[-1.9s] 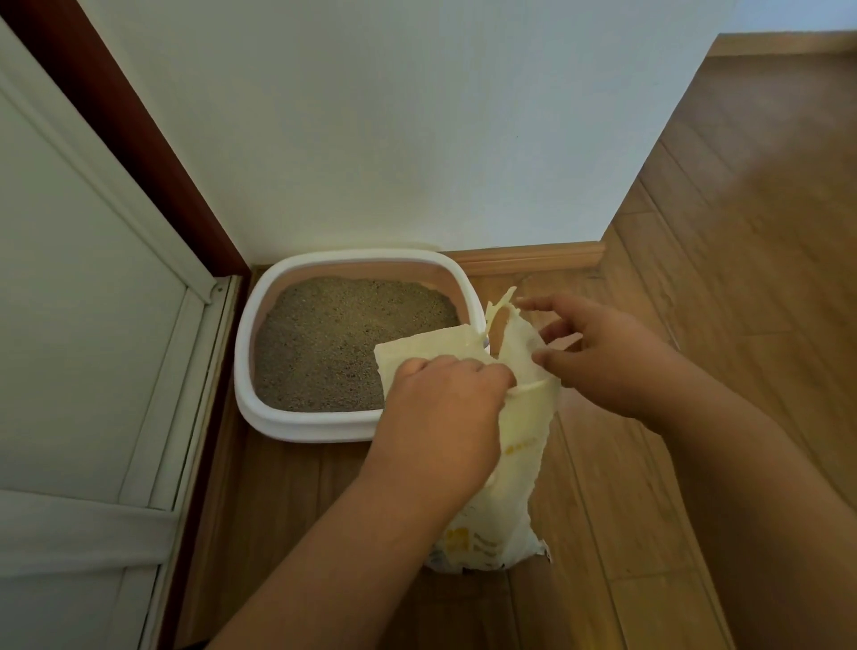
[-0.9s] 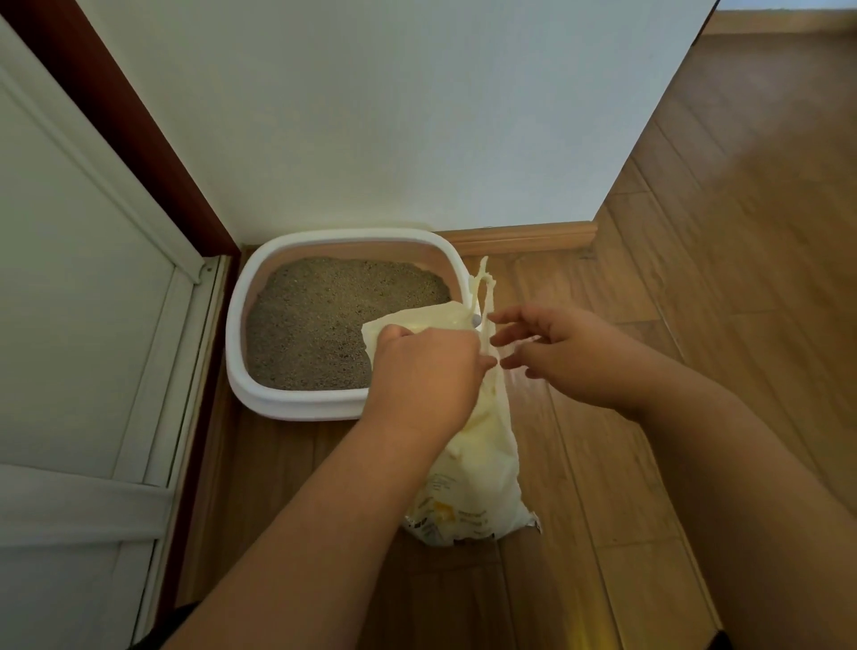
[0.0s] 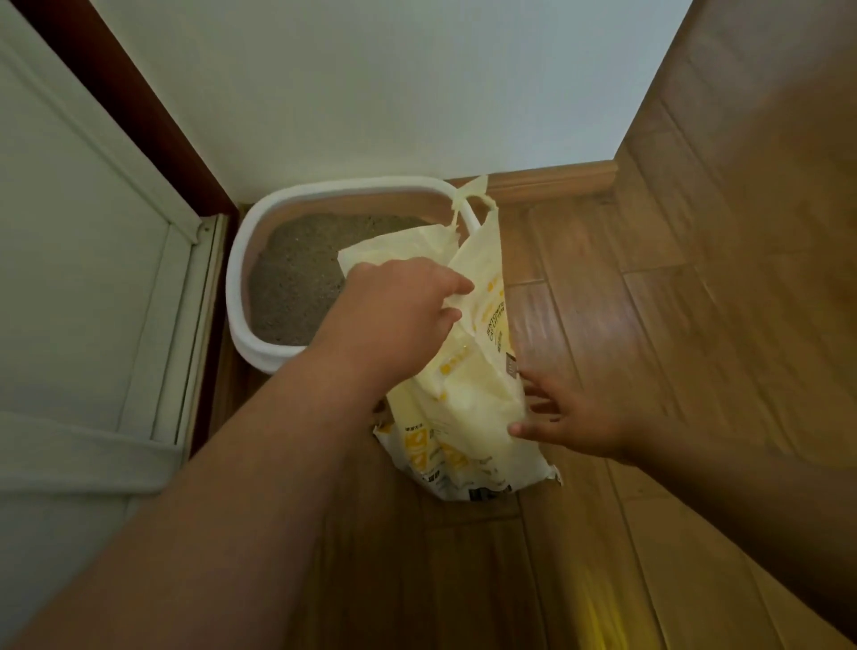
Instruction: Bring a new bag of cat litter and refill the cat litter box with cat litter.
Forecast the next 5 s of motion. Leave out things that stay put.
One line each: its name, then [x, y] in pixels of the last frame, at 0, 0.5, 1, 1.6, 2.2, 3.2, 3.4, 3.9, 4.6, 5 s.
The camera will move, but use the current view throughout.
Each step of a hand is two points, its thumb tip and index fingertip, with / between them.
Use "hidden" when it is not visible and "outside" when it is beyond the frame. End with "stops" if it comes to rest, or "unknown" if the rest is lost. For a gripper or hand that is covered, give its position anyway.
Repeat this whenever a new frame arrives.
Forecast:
pale yellow cat litter bag: [459, 375] [465, 384] [459, 378] [485, 391] [495, 378] [464, 349] [454, 346] [438, 325] [432, 317] [423, 305]
left hand: [460, 300]/[473, 268] [461, 290]/[494, 260] [443, 285]/[479, 254] [495, 272]/[528, 267] [513, 233]/[547, 220] [366, 171]/[400, 165] [347, 184]/[379, 176] [344, 181]/[368, 169] [319, 186]/[330, 166] [305, 174]/[314, 150]
right hand: [506, 436]/[506, 371] [522, 498]/[514, 420] [514, 483]/[512, 413] [513, 485]/[499, 444] [525, 464]/[514, 409] [569, 376]/[549, 362] [559, 370]/[541, 360] [563, 341]/[553, 348] [555, 305]/[556, 323] [555, 270]/[555, 284]

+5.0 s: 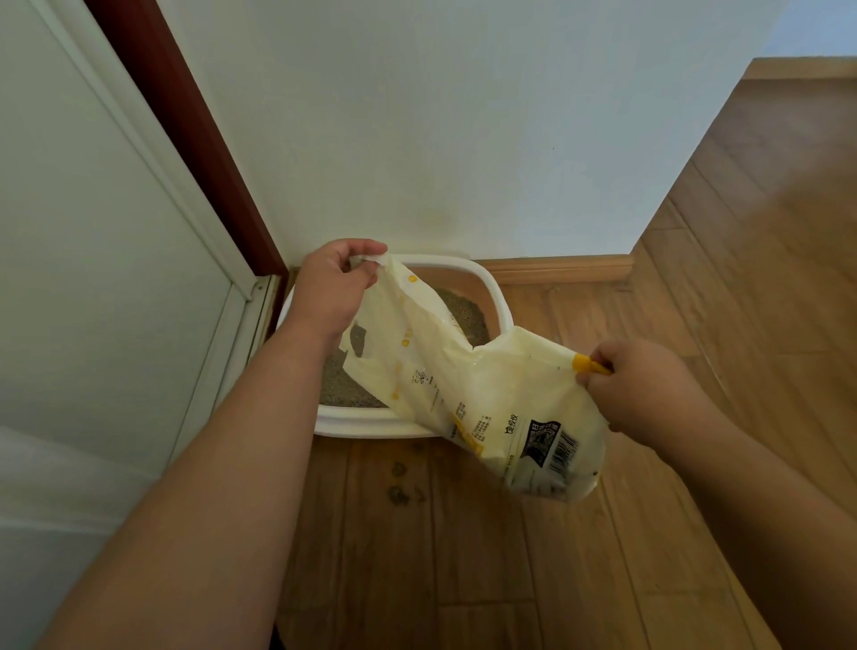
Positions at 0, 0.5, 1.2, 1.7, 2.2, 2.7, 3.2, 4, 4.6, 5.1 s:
pale yellow cat litter bag: [465, 389] [472, 378] [472, 378] [472, 380] [474, 380] [471, 382] [481, 384] [520, 417] [543, 441] [538, 429]
left hand: [371, 267]/[383, 249] [349, 264]/[357, 244] [335, 275]/[338, 253] [330, 281]/[335, 257] [323, 289]/[327, 263] [323, 295]/[329, 270] [364, 277]/[379, 258] [474, 308]/[507, 308] [514, 334]/[523, 326] [433, 348]/[436, 325]
right hand: [584, 370]/[584, 382] [585, 354]/[582, 364] [583, 351]/[582, 363] [575, 350]/[574, 361] [573, 349]/[574, 363] [570, 355]/[572, 367] [604, 378]/[599, 392] [611, 438]/[616, 453] [521, 345]/[526, 318] [573, 350]/[567, 339]

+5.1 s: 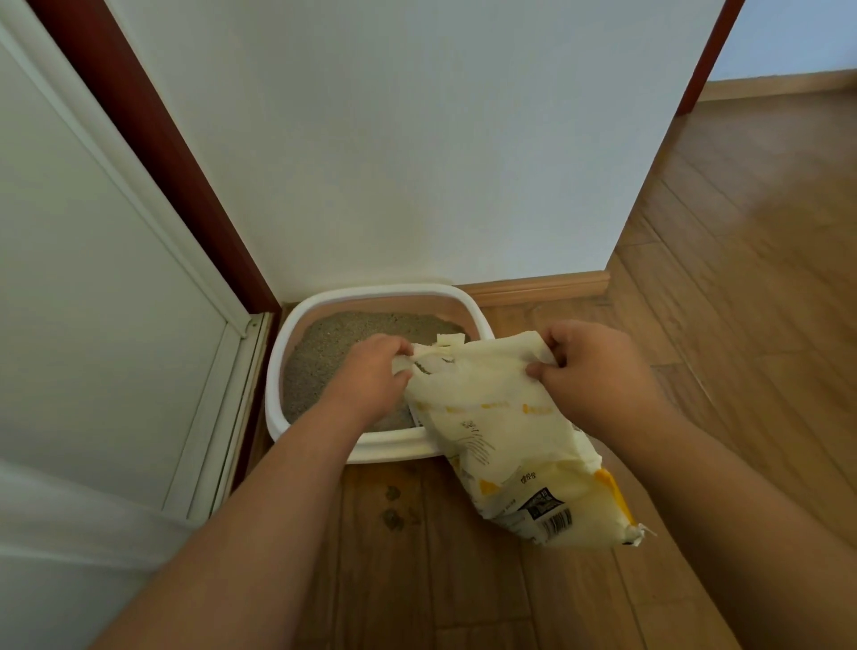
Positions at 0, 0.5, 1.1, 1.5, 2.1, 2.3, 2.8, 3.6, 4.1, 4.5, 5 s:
pale yellow cat litter bag: [509, 440] [539, 432] [579, 400] [565, 422] [559, 426] [557, 431] [555, 437] [546, 424] [558, 405] [551, 392] [564, 379]
left hand: [410, 370]/[413, 348] [438, 360]/[444, 366] [500, 337]/[503, 333] [521, 359]/[525, 355] [517, 362]/[513, 358] [507, 362]/[504, 351] [521, 379]/[517, 376] [475, 371]/[476, 353] [498, 349]/[499, 348] [490, 331]/[491, 330] [519, 316]/[524, 318]
right hand: [531, 362]/[525, 353] [581, 350]/[579, 355] [700, 334]/[675, 308] [598, 320]/[609, 307] [590, 356]/[581, 336] [598, 351]/[584, 360] [613, 348]/[594, 351] [537, 345]/[542, 343] [570, 340]/[591, 283] [625, 341]/[628, 331] [641, 319]/[634, 315]

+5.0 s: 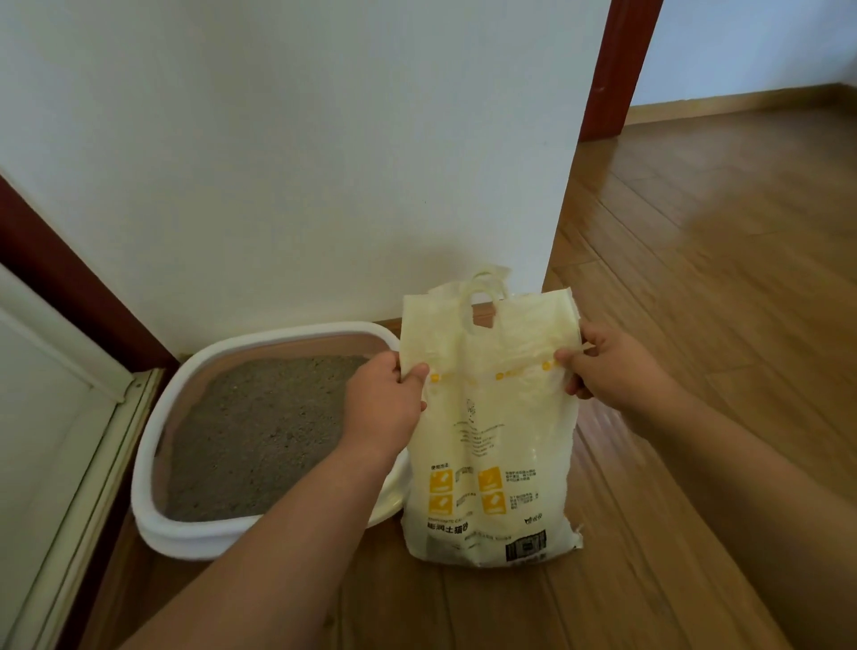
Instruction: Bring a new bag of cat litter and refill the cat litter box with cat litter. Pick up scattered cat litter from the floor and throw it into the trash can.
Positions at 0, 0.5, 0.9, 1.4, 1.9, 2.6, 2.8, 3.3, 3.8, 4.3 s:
pale yellow cat litter bag: [489, 426] [491, 332] [475, 286] [464, 289] stops
small grey litter clumps: [304, 612] [304, 612] [304, 612] [304, 612] [304, 612] [304, 612] [304, 612] [304, 612] [299, 621] [319, 626]
left hand: [420, 359]/[424, 362] [414, 301]/[421, 303] [401, 246]/[405, 253] [406, 271]/[390, 249] [393, 319]/[398, 285] [233, 452]/[256, 445] [164, 489]/[203, 482] [130, 571]/[193, 558] [123, 579]/[197, 566] [129, 583]/[199, 573]
right hand: [562, 351]/[554, 348] [566, 272]/[558, 266] [551, 225]/[549, 226] [490, 261]/[532, 219] [467, 305]/[482, 280] [336, 472]/[350, 435] [286, 520]/[297, 498] [294, 627]/[296, 597] [287, 644]/[285, 621] [310, 642]/[304, 638]

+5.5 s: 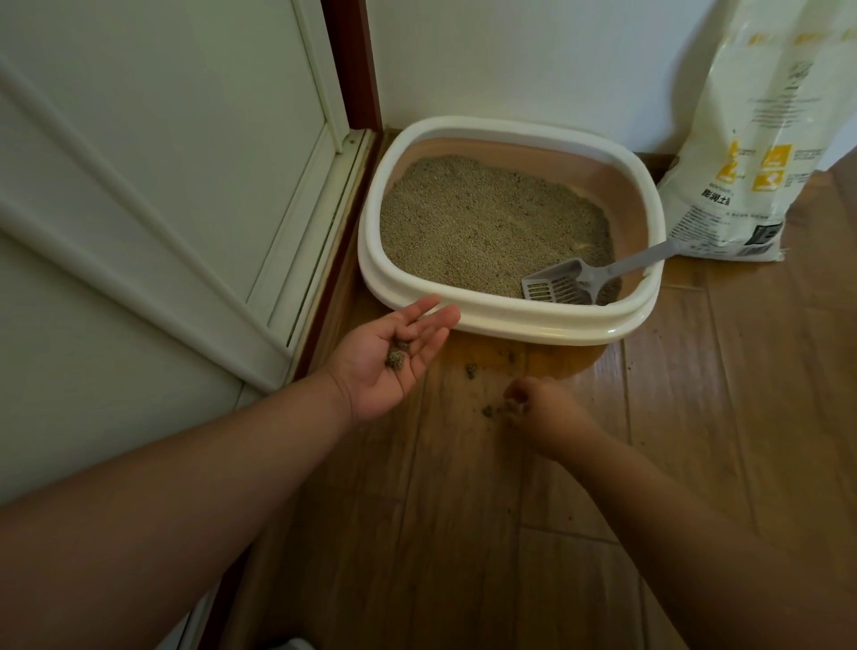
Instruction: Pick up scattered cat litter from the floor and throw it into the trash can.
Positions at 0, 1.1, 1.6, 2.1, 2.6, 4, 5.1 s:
small grey litter clumps: [396, 357] [419, 368] [397, 362] [403, 360] [409, 364] [398, 361] [402, 364]
left hand: [419, 337]/[442, 307] [438, 327]/[472, 321] [418, 320]/[449, 318] [423, 327]/[455, 315] [428, 329]/[459, 319] [417, 316]/[449, 315] [424, 320]/[452, 323]
right hand: [505, 411]/[503, 393] [495, 327]/[497, 318] [513, 408]/[509, 394] [508, 408]/[501, 402] [482, 345]/[483, 336] [504, 371]/[497, 348] [467, 300]/[464, 288]

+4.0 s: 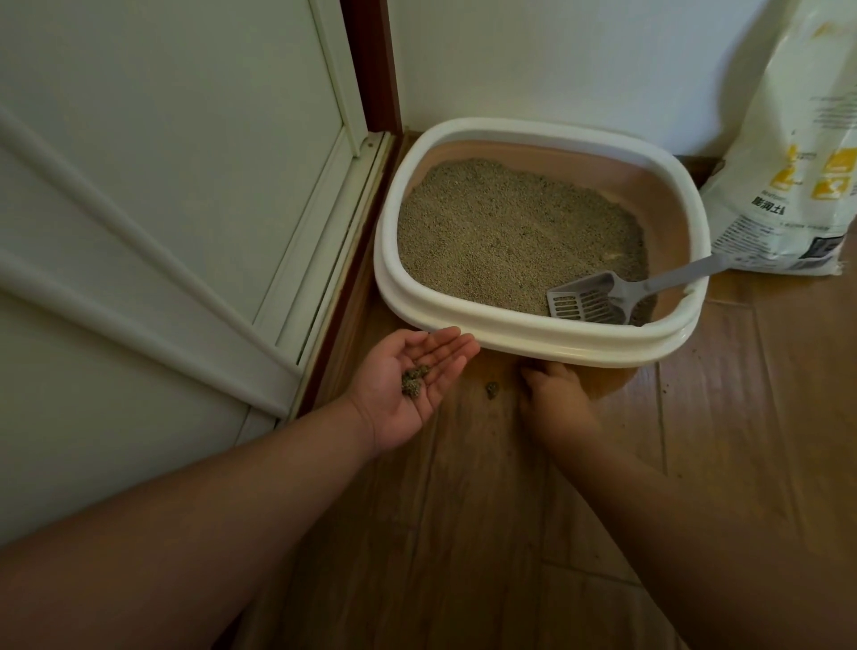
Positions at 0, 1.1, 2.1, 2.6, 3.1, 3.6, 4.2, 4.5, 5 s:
small grey litter clumps: [414, 382] [419, 386] [425, 392] [426, 387] [422, 384] [420, 385] [453, 395] [489, 397] [468, 387]
left hand: [435, 336]/[469, 337] [442, 340]/[473, 346] [449, 341]/[468, 353] [442, 342]/[467, 351] [436, 340]/[454, 346] [438, 340]/[445, 350] [470, 348]/[496, 359] [511, 351]/[538, 359] [489, 353]/[500, 368]
right hand: [527, 391]/[519, 365] [490, 322]/[487, 309] [451, 537]/[445, 520] [482, 414]/[483, 406] [491, 383]/[482, 374] [491, 405]/[479, 377] [517, 397]/[514, 383] [538, 370]/[540, 354] [607, 403]/[599, 393]

